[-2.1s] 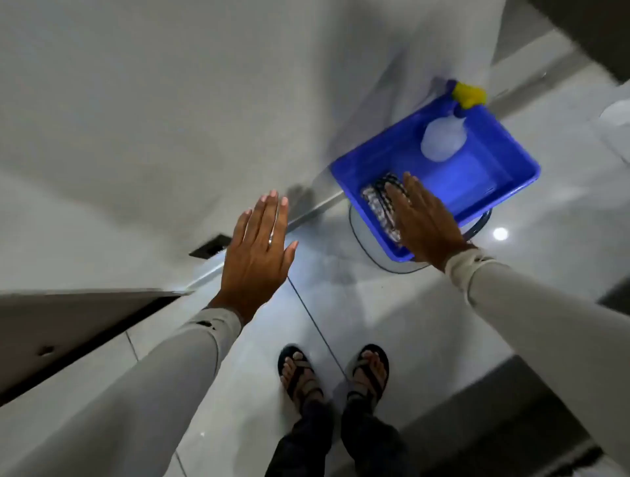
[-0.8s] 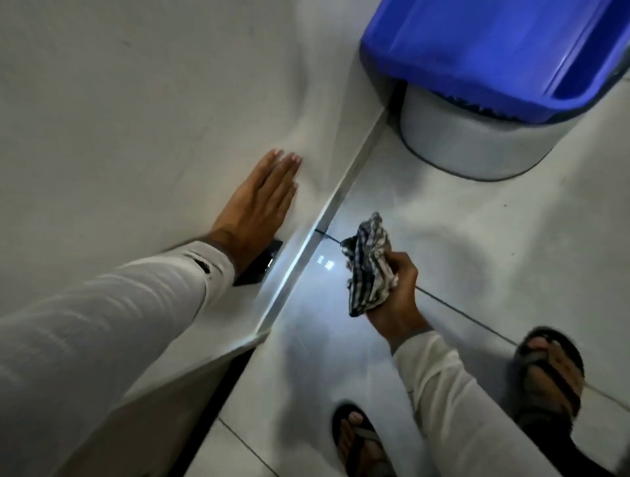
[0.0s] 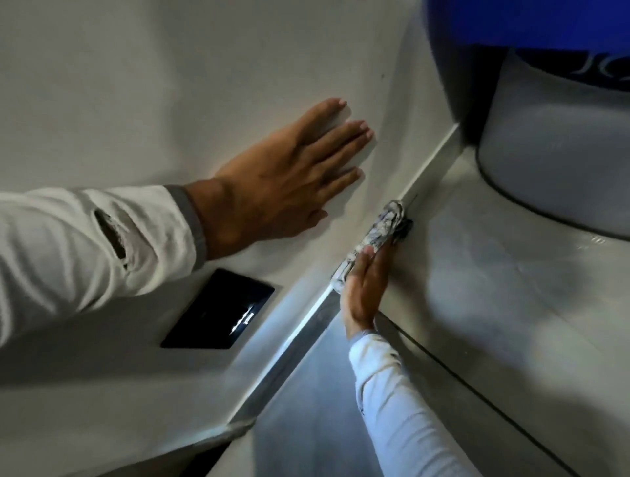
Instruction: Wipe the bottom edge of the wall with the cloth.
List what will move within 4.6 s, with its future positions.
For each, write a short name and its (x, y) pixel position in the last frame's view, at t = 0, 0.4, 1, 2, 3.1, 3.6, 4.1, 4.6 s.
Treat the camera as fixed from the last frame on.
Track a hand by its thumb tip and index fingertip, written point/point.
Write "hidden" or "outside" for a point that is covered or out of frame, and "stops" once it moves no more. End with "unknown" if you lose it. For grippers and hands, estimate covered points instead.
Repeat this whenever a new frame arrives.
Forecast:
black and white checked cloth: (374, 242) (411, 196) (411, 201) (429, 168) (347, 294) (304, 339) (320, 314) (326, 308)
left hand: (327, 212)/(369, 162) (347, 204)/(391, 153) (378, 184)/(410, 132) (383, 184)/(415, 134) (290, 237)/(296, 181) (272, 281)/(271, 223) (271, 274)/(272, 223) (270, 271)/(276, 221)
right hand: (365, 248)/(384, 234) (401, 210)/(425, 199) (404, 205)/(430, 191) (406, 183)/(438, 174) (337, 305)/(355, 278) (290, 352)/(323, 326) (291, 324)/(338, 307) (293, 324)/(338, 293)

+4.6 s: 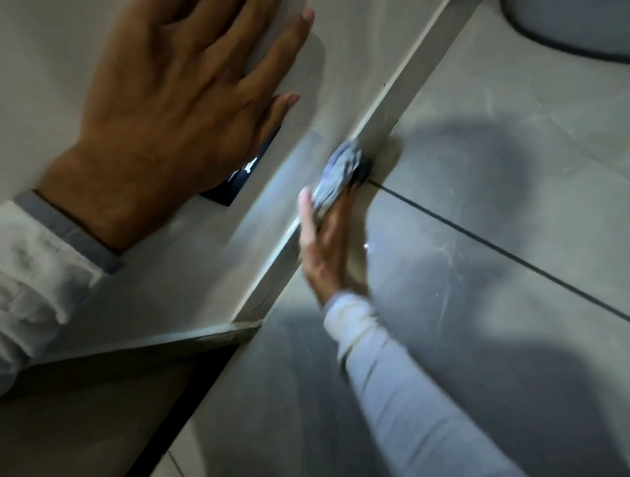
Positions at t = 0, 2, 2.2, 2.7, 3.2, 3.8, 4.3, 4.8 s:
black and white checked cloth: (338, 177) (243, 318) (277, 268) (286, 241) (270, 264) (250, 291) (259, 299) (396, 92)
left hand: (279, 78)/outside (296, 78)/outside (279, 131)/(270, 34) (269, 177)/(252, 34) (269, 179)/(241, 28) (271, 176)/(237, 34) (273, 171)/(238, 34) (272, 156)/(235, 31)
right hand: (303, 190)/(349, 164) (184, 356)/(255, 299) (226, 290)/(293, 258) (232, 267)/(304, 232) (210, 301)/(282, 250) (193, 334)/(263, 278) (216, 311)/(283, 269) (379, 96)/(418, 87)

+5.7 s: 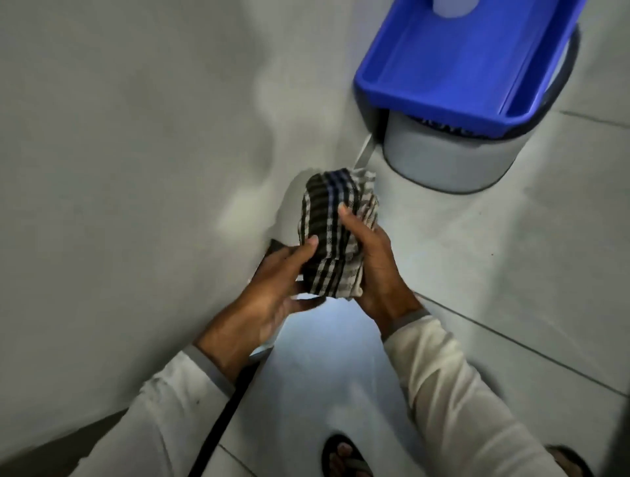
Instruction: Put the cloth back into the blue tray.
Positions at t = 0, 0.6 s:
black and white checked cloth: (337, 232) (455, 32)
left hand: (317, 241)/(326, 253) (426, 17)/outside
right hand: (338, 212)/(324, 211) (492, 38)/(491, 54)

